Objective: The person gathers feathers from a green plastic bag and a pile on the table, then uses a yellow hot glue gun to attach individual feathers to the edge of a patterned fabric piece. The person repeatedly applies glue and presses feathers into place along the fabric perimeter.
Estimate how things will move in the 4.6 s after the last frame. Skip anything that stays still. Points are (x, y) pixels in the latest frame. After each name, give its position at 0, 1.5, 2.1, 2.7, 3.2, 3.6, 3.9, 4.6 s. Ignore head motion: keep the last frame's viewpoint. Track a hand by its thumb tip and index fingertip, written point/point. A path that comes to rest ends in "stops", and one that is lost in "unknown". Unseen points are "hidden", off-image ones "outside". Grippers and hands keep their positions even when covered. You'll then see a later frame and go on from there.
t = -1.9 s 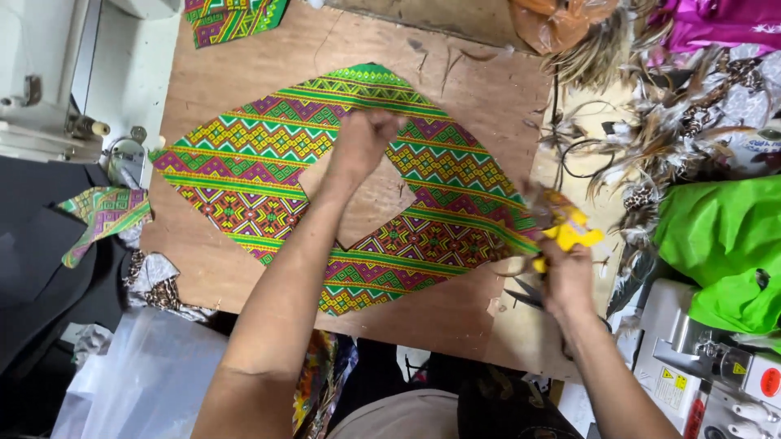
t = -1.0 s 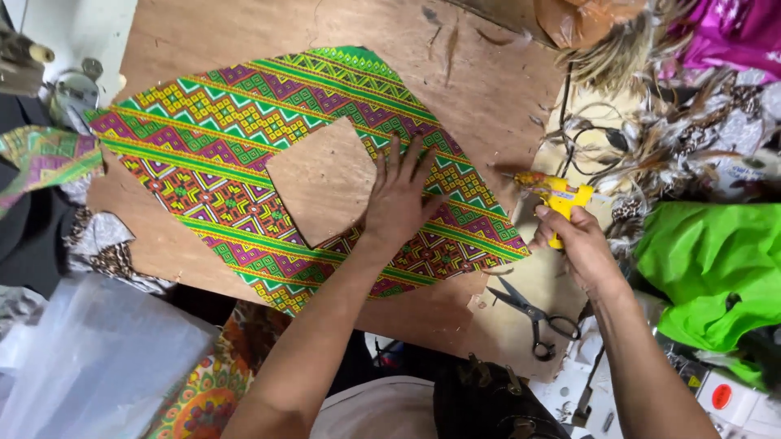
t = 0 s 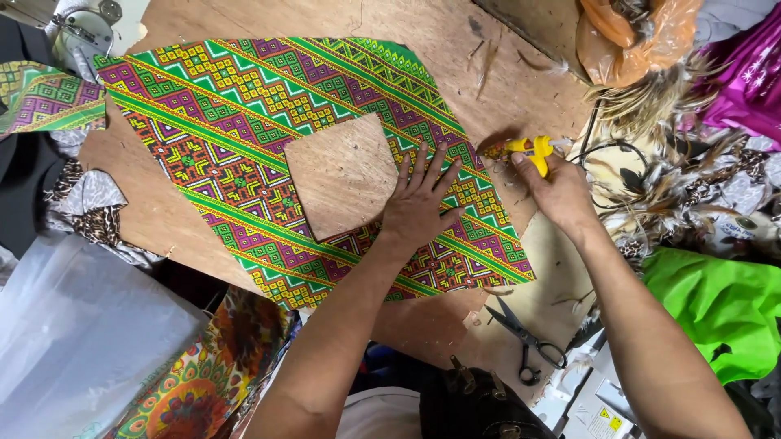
yellow hot glue gun: (532, 149) (538, 169) (539, 156) (532, 149) (524, 136) (532, 152) (522, 140) (611, 222)
right hand: (516, 156)/(527, 176) (526, 182)/(539, 201) (521, 168)/(534, 187) (517, 159)/(528, 177) (508, 146)/(522, 157) (518, 162)/(531, 178) (508, 150)/(520, 167) (610, 233)/(601, 221)

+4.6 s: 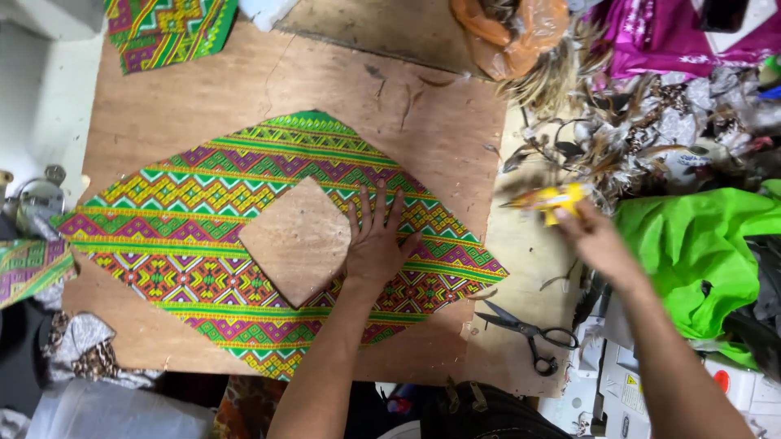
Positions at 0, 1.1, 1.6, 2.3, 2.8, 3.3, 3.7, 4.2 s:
yellow hot glue gun: (558, 199) (509, 204) stops
small dark brown feather: hidden (471, 188) (405, 174) (411, 172) stops
curved brown feather with white tip: (444, 82) (444, 82) (444, 82) (444, 82) (444, 82) (438, 80) (451, 126) (448, 201)
left hand: (422, 234)/(399, 189) (462, 200)/(445, 186) (392, 195)/(391, 190) (398, 200)/(394, 174) (407, 205)/(412, 181) (385, 212)/(406, 178) (397, 200)/(396, 191) (443, 211)/(436, 205)
right hand: (557, 211)/(550, 201) (487, 189)/(480, 187) (420, 172)/(417, 172) (417, 173)/(420, 166) (413, 174)/(418, 167) (464, 93)/(445, 52) (463, 122)/(460, 121) (450, 188)/(458, 198)

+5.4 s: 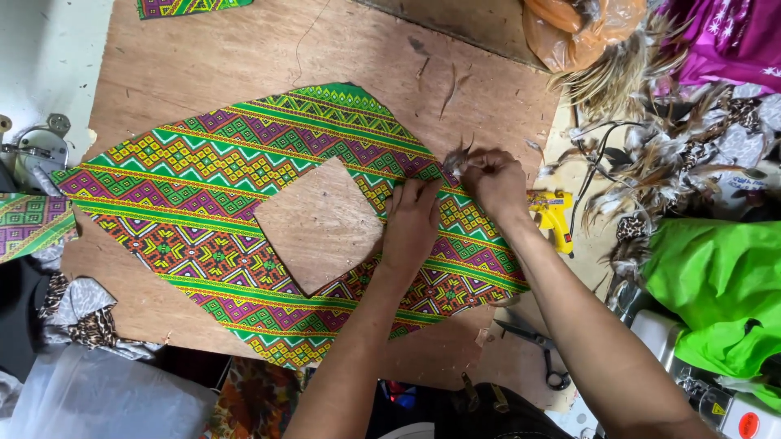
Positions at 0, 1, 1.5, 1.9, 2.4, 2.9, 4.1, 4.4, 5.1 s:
small brown and white feather: (535, 146) (535, 146) (535, 144) (535, 142) (536, 140) (537, 134) (454, 165) (451, 164) (456, 147)
left hand: (436, 197)/(441, 180) (440, 207)/(446, 175) (435, 199)/(432, 164) (435, 200)/(433, 163) (433, 201)/(433, 171) (432, 199)/(433, 171) stops
right hand: (458, 169)/(461, 165) (454, 169)/(455, 165) (553, 140)/(555, 143) (539, 154)/(536, 146) (547, 154)/(539, 141) (536, 147)/(545, 134) (464, 178)/(461, 161) (463, 180)/(463, 160) (546, 240)/(559, 224)

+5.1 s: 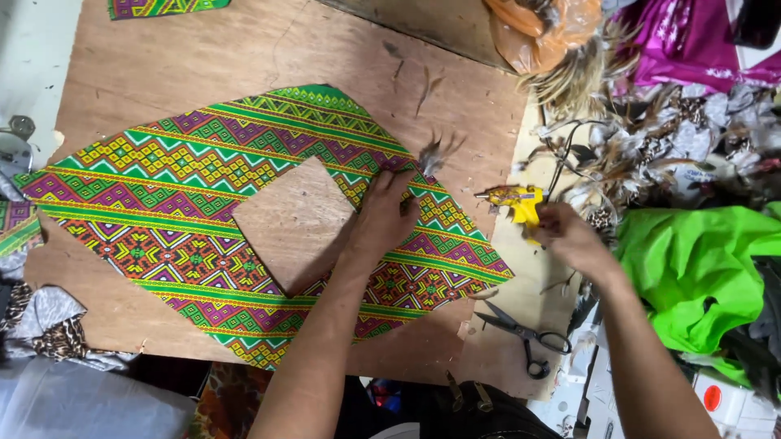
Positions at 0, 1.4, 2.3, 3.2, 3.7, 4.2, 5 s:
green patterned fabric with square cutout: (265, 169) (237, 149) (235, 156) stops
yellow hot glue gun: (521, 201) (543, 192) (480, 169) (464, 151) (479, 172) (480, 175) (482, 181)
left hand: (413, 198)/(415, 172) (444, 292)/(459, 265) (437, 250)/(442, 213) stops
right hand: (521, 231)/(532, 217) (523, 205)/(521, 208) (468, 183)/(476, 184) (447, 166)/(457, 162) (463, 187)/(478, 187) (471, 196)/(483, 198) (470, 197)/(481, 190)

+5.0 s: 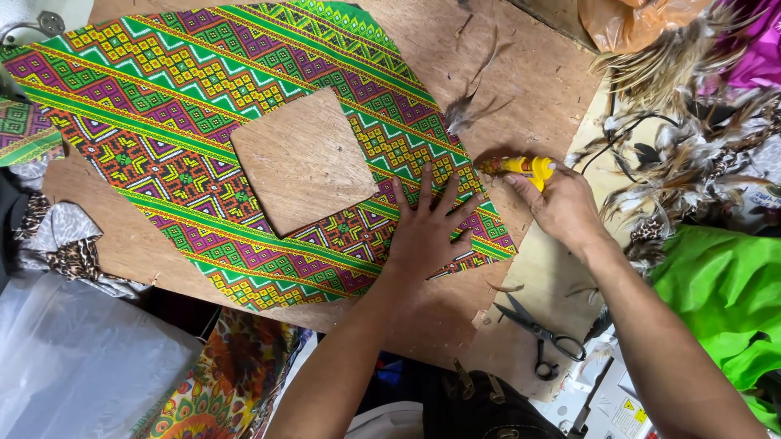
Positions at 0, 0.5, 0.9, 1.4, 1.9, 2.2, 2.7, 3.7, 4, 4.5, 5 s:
yellow hot glue gun: (530, 167) (531, 177) (575, 147) (543, 147) stops
thin brown feather with pale base: hidden hidden hidden (622, 152) (613, 154) (582, 196) (484, 199) (459, 136) hidden hidden hidden
fluffy white and brown feather: hidden hidden hidden hidden hidden hidden hidden hidden hidden (594, 185) (576, 175)
left hand: (468, 231)/(484, 193) (468, 231)/(483, 193) (470, 231)/(486, 194) (470, 233)/(488, 197) (469, 232)/(488, 196) (469, 217)/(472, 201) (469, 194)/(476, 203) (430, 167)/(433, 159) (452, 176)/(482, 174) (486, 211)/(488, 208) (461, 224)/(470, 204)
right hand: (515, 182)/(526, 177) (510, 188)/(525, 186) (568, 148)/(562, 165) (618, 164)/(622, 167) (619, 162)/(616, 155) (592, 198)/(588, 185) (490, 204)/(491, 185) (451, 149)/(474, 138) (512, 204)/(494, 219) (597, 180)/(591, 196) (582, 165)/(583, 171)

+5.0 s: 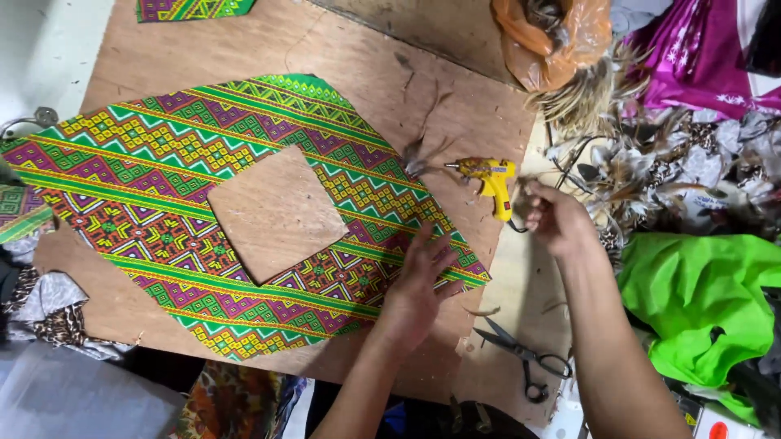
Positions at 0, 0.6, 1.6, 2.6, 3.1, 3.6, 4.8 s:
fluffy white and brown feather: (522, 195) (475, 237) (420, 167) stops
long thin tan feather: (432, 107) (432, 107) (432, 107) (432, 107) (460, 118) (449, 212) (390, 214)
left hand: (420, 249)/(430, 231) (465, 239)/(465, 238) (422, 243)/(415, 205) (423, 242)/(416, 203) (409, 203)/(411, 196) (447, 220)/(447, 218) (384, 220)/(390, 222)
right hand: (528, 186)/(530, 191) (496, 243)/(490, 239) (423, 172)/(425, 174) (450, 76)/(466, 83) (454, 113)/(460, 108) (476, 182)/(458, 182) (461, 172)/(453, 157)

